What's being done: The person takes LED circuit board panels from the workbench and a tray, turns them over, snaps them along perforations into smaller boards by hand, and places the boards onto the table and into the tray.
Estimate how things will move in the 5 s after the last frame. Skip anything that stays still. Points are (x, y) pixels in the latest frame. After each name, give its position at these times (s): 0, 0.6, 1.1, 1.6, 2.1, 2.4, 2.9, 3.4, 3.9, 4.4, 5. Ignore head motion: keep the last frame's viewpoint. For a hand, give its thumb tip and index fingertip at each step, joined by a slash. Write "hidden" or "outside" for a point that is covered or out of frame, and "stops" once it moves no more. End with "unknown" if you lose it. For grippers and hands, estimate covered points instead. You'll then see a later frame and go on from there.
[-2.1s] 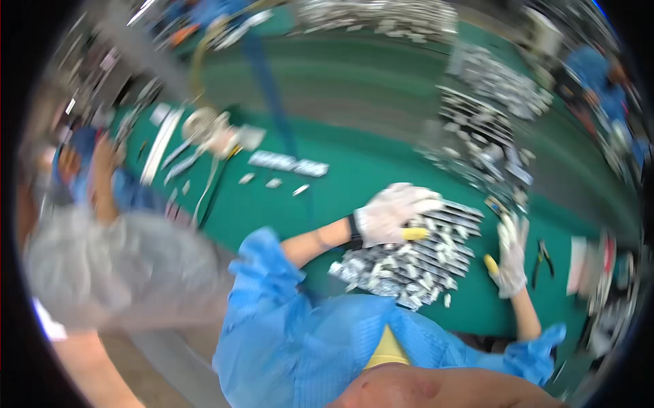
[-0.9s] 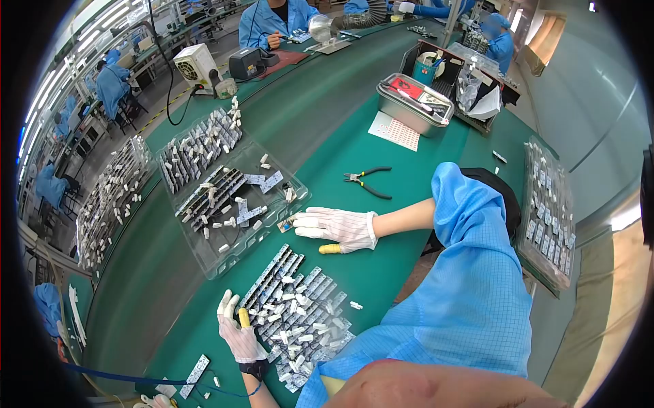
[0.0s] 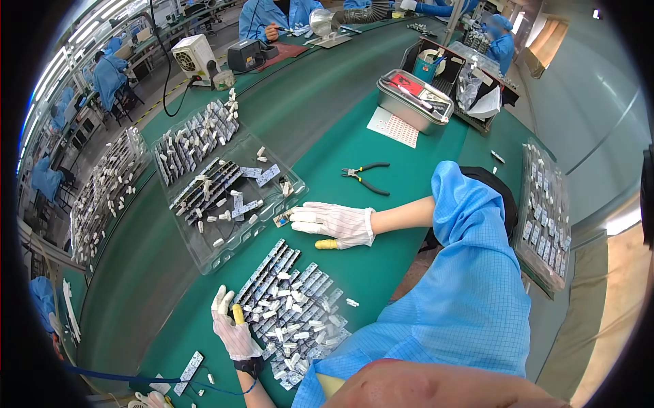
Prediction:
right hand: (316, 245)/(293, 226) (315, 245)/(293, 228) (312, 244)/(283, 234) (313, 240)/(285, 232) unknown

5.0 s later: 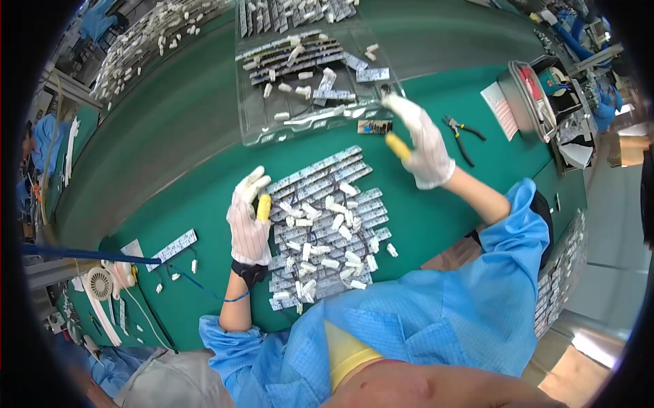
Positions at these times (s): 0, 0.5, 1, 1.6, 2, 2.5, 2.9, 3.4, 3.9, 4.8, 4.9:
LED circuit board panel with wires: (172, 249) (172, 249) (172, 249) (163, 256) (171, 232) (183, 221) stops
LED circuit board panel with wires: (313, 169) (298, 153) (271, 192) (291, 167) (293, 172) (285, 172) (277, 191) (287, 186) (278, 198) (291, 193) (293, 192)
left hand: (264, 197)/(266, 180) (227, 191)/(228, 167) (220, 216)/(248, 188) (196, 239)/(188, 217) (210, 215)/(212, 198) (224, 206)/(221, 173) (243, 228)/(237, 193) (265, 228)/(249, 196) (246, 245)/(226, 209) (229, 231)/(216, 209) (225, 229)/(211, 207)
right hand: (390, 137)/(389, 105) (348, 144)/(338, 140) (333, 168)/(314, 164) (355, 137)/(347, 116) (364, 139)/(354, 115) (355, 138)/(347, 114) (345, 147)/(337, 128) (344, 134)/(339, 120) (356, 144)/(345, 126) (359, 169)/(350, 141) (364, 167)/(350, 141)

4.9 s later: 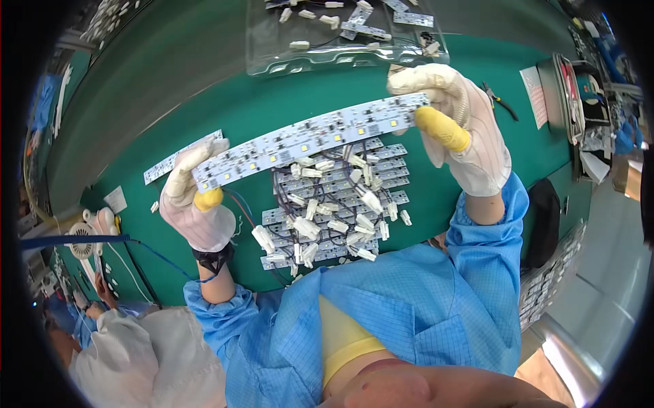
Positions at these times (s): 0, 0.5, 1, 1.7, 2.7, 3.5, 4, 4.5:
LED circuit board panel with wires: (312, 135) (323, 125) (291, 132) (280, 131) (306, 136) (284, 135) (282, 127) (309, 134)
left hand: (216, 177)/(200, 146) (207, 149)/(206, 128) (215, 175)/(193, 141) (203, 163)/(190, 131) (212, 141)/(204, 119) (199, 181)/(178, 142) (202, 168)/(187, 132) (191, 167)/(172, 134)
right hand: (432, 117)/(400, 81) (432, 134)/(399, 88) (409, 97)/(388, 75) (408, 108)/(385, 77) (430, 152)/(380, 92) (403, 97)/(376, 82) (400, 106)/(376, 63) (403, 156)/(390, 89)

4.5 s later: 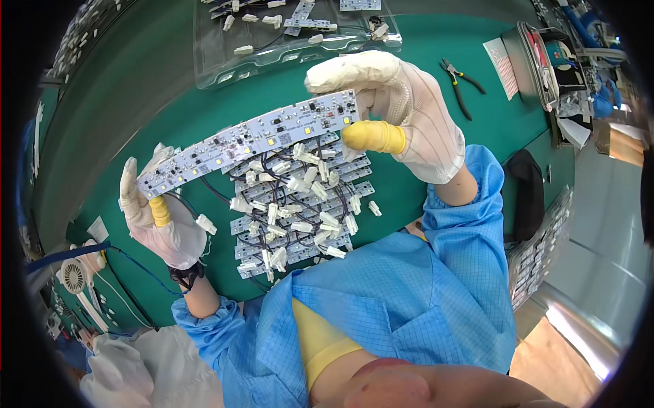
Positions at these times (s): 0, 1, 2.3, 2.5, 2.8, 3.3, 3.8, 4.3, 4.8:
LED circuit board panel with wires: (245, 140) (250, 136) (142, 169) stops
LED circuit board panel with wires: (255, 147) (255, 147) (225, 165) (245, 136) (237, 144) (229, 155) (230, 151) (249, 139) (249, 133)
left hand: (149, 189)/(131, 160) (166, 170)/(166, 157) (127, 196)/(180, 153) (180, 178)/(185, 156) (185, 204)/(172, 156) (208, 217)/(179, 171) (183, 211)/(171, 173) (170, 185)/(153, 157) (168, 180)/(149, 154)
right hand: (341, 147)/(320, 79) (329, 96)/(323, 101) (306, 122)/(296, 105) (301, 110)/(295, 46) (317, 94)/(307, 75) (319, 84)/(312, 68) (336, 78)/(323, 60) (338, 106)/(318, 70) (346, 99)/(322, 67)

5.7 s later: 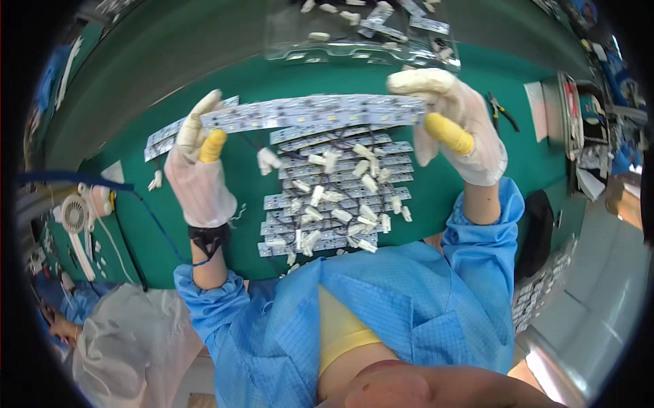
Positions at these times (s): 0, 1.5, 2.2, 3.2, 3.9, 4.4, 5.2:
LED circuit board panel with wires: (315, 110) (188, 107) stops
LED circuit board panel with wires: (332, 130) (332, 130) (325, 121) (325, 120) (322, 124) (322, 119) (314, 115)
left hand: (223, 118)/(209, 93) (137, 130)/(140, 118) (251, 161)/(241, 111) (239, 155)/(229, 123) (221, 150)/(209, 118) (217, 128)/(208, 102) (221, 132)/(205, 103)
right hand: (441, 123)/(397, 78) (386, 112)/(379, 78) (414, 88)/(408, 77) (428, 95)/(416, 74) (441, 114)/(418, 84) (455, 122)/(421, 78) (425, 120)/(403, 84)

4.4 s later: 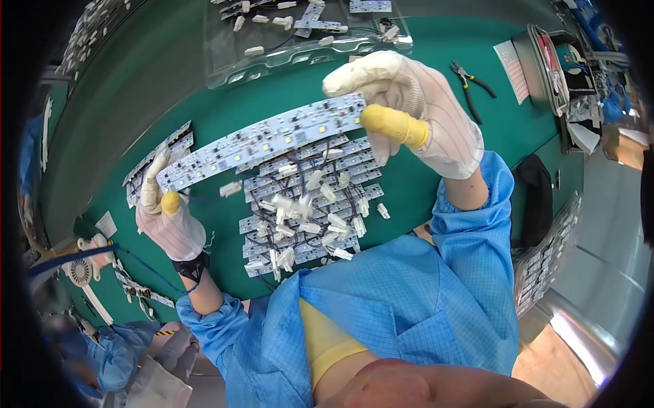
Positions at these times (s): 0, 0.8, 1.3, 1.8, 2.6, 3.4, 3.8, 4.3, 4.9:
LED circuit board panel with wires: (262, 141) (245, 143) (221, 157) (251, 148) (227, 142) (226, 141) (138, 157) stops
LED circuit board panel with wires: (305, 155) (305, 155) (305, 155) (305, 155) (305, 155) (305, 155) (287, 147) (268, 115) (250, 145)
left hand: (167, 177)/(158, 151) (174, 177)/(157, 152) (167, 213)/(150, 171) (169, 160)/(167, 138) (163, 189)/(171, 165) (148, 182)/(160, 154) (111, 175)/(108, 158) (163, 169)/(165, 132) (199, 198)/(195, 152)
right hand: (373, 120)/(335, 76) (339, 127)/(326, 86) (333, 104)/(325, 70) (362, 150)/(320, 98) (331, 74)/(313, 77) (318, 131)/(299, 82) (331, 119)/(325, 114) (327, 114)/(320, 106) (319, 104)/(318, 81)

